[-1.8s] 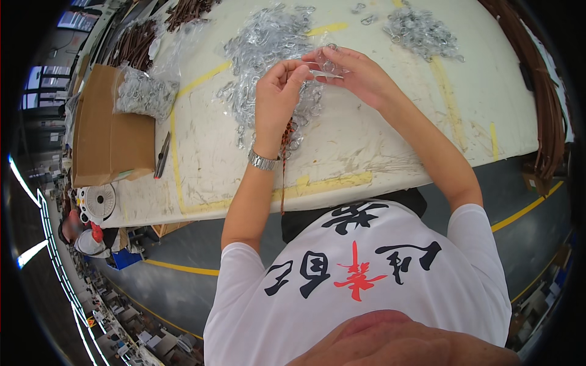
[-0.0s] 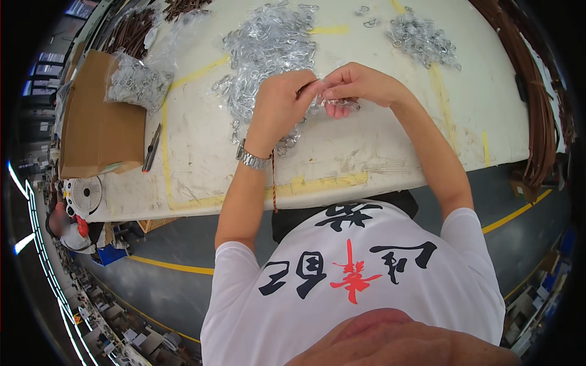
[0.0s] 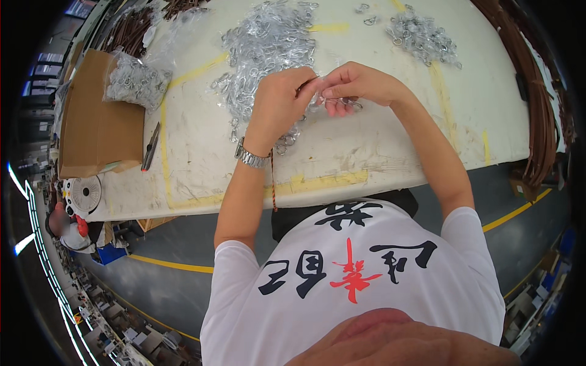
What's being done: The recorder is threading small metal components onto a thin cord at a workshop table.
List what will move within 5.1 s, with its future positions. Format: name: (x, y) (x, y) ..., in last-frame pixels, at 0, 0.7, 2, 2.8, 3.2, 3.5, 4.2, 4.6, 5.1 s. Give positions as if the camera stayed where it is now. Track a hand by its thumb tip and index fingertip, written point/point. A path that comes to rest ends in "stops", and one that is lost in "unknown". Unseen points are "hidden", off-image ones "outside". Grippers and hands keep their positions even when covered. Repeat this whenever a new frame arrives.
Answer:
yellow-handled awl with braided cord: (277, 133) (306, 122) (287, 113) (289, 113) (297, 115) (306, 119) (299, 110) (304, 109) (273, 106)
handful of metal clasps in clear wrap: (335, 101) (350, 68) (318, 69) (321, 65) (318, 62) (323, 63) (327, 77) (322, 72) (314, 74)
left hand: (320, 81)/(313, 83) (348, 91)/(346, 85) (311, 68)/(312, 68) (307, 68)/(310, 64) (309, 68)/(304, 53) (320, 70)/(311, 55) (316, 69)/(313, 76) (314, 72)/(318, 72) (284, 59)/(291, 55)
right hand: (324, 93)/(321, 100) (350, 46)/(337, 51) (325, 54)/(312, 57) (337, 45)/(328, 48) (333, 51)/(320, 52) (329, 56)/(318, 52) (324, 74)/(312, 69) (327, 78)/(322, 74) (320, 73)/(324, 80)

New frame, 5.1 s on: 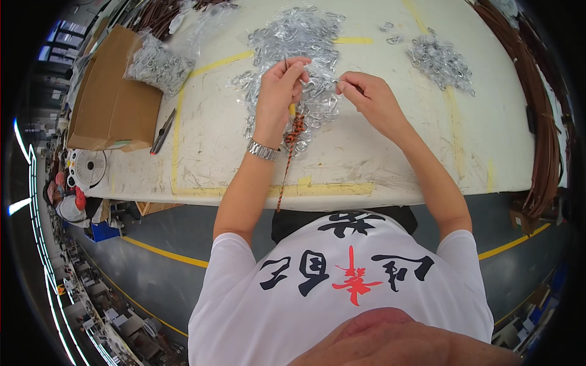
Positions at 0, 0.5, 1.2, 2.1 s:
yellow-handled awl with braided cord: (292, 110) (310, 129) (309, 121) (312, 109)
handful of metal clasps in clear wrap: (337, 85) (340, 86) (382, 64) hidden
left hand: (309, 66)/(316, 64) (337, 88)/(348, 78) (335, 79)/(342, 84) (333, 73)/(337, 71)
right hand: (342, 85)/(345, 93) (347, 82)/(344, 94) (383, 69)/(385, 60) (565, 208)/(568, 198)

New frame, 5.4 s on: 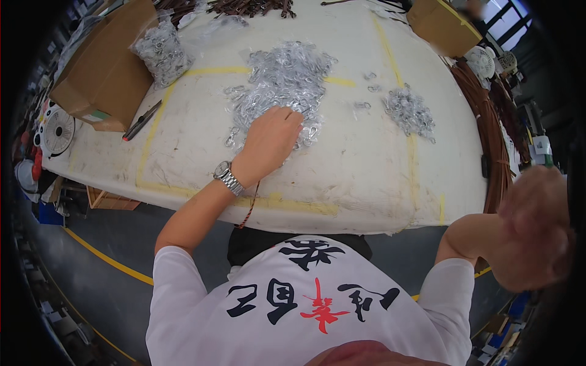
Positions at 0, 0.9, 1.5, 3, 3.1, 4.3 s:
yellow-handled awl with braided cord: (273, 142) (283, 132) (309, 133) (276, 135) (279, 135) (287, 134)
handful of metal clasps in clear wrap: hidden (322, 115) (349, 119) (326, 125) stops
left hand: (309, 128)/(308, 123) (316, 107)/(315, 109) (328, 102)/(318, 114) (310, 98)/(311, 90) (314, 102)/(316, 94) (322, 111)/(320, 112)

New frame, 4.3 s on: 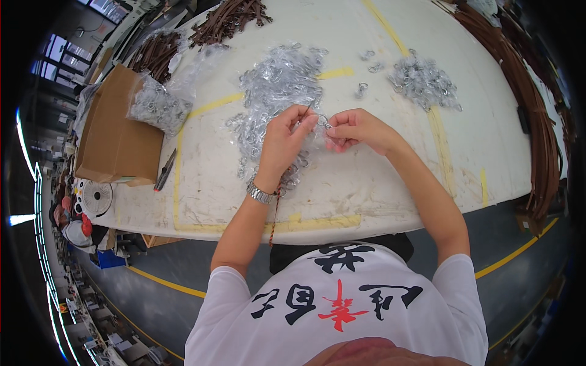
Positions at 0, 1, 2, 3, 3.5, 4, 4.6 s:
yellow-handled awl with braided cord: (287, 151) (306, 153) (299, 152) (303, 154) (306, 150) (284, 155) (306, 149)
handful of metal clasps in clear wrap: (324, 125) (330, 116) (329, 116) (326, 113) (327, 114) (326, 123) (326, 121)
left hand: (313, 117)/(311, 118) (327, 119)/(330, 122) (326, 125)/(327, 128) (321, 118)/(317, 105) (323, 119)/(321, 107) (309, 114)/(317, 109) (326, 121)/(324, 125)
right hand: (329, 128)/(331, 135) (337, 99)/(321, 105) (341, 99)/(327, 104) (344, 99)/(327, 105) (339, 103)/(325, 106) (331, 107)/(320, 118) (331, 124)/(331, 131)

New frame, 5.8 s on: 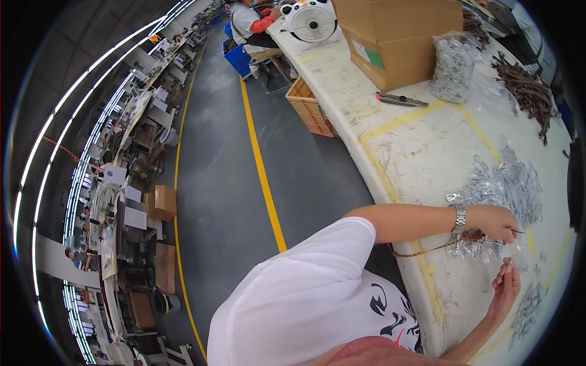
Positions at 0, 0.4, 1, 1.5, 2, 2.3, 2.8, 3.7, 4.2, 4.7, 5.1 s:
yellow-handled awl with braided cord: (487, 233) (482, 253) (478, 253) (488, 219) (484, 235) (482, 234) (469, 230) (481, 239) (481, 238) (474, 245) (480, 234)
handful of metal clasps in clear wrap: hidden hidden hidden hidden (498, 258) (500, 258) (505, 264) (502, 257) (503, 250) (488, 267) (507, 261)
left hand: (508, 247)/(508, 247) (504, 264)/(507, 267) (504, 259)/(509, 254) (515, 208)/(515, 216) (512, 242)/(508, 240) (508, 246)/(498, 245) (488, 240)/(498, 235) (507, 246)/(502, 250) (509, 238)/(506, 241) (496, 259)/(498, 259) (506, 245)/(512, 241)
right hand: (508, 268)/(506, 261) (509, 271)/(508, 263) (513, 266)/(511, 260) (519, 257)/(527, 248) (503, 258)/(498, 257) (506, 259)/(501, 255) (506, 265)/(503, 267) (511, 260)/(506, 260) (510, 259)/(505, 259) (487, 269)/(482, 266) (514, 261)/(507, 254)

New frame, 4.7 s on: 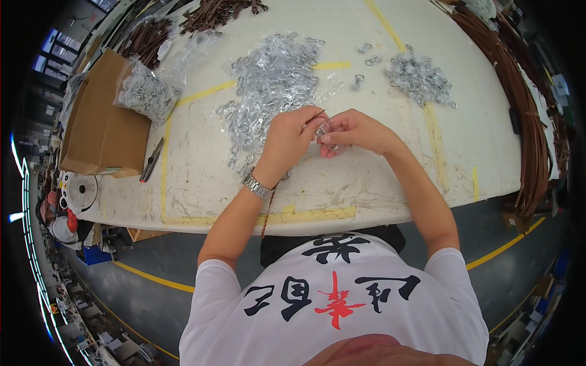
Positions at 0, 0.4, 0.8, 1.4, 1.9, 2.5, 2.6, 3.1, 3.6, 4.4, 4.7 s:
yellow-handled awl with braided cord: (291, 148) (280, 141) (302, 147) (291, 143) (291, 146) (275, 137) (281, 139) (292, 142) (270, 127) (299, 150) (295, 145)
handful of metal clasps in clear wrap: (325, 134) (329, 108) (326, 111) (323, 109) (320, 113) (320, 116) (318, 123) (312, 116) (316, 116) (318, 114) (322, 110)
left hand: (321, 121)/(323, 118) (307, 107)/(307, 97) (328, 117)/(329, 129) (318, 115)/(321, 117) (321, 119)/(319, 120) (305, 106)/(309, 101) (311, 110)/(315, 105) (316, 113)/(313, 114) (275, 90)/(285, 91) (316, 116)/(325, 110) (312, 114)/(320, 113)
right hand: (325, 137)/(322, 141) (332, 99)/(322, 105) (336, 91)/(310, 97) (333, 98)/(320, 104) (329, 101)/(315, 110) (326, 103)/(315, 113) (322, 110)/(313, 121) (318, 126)/(320, 122) (321, 120)/(320, 119) (331, 123)/(328, 119) (340, 108)/(340, 105)

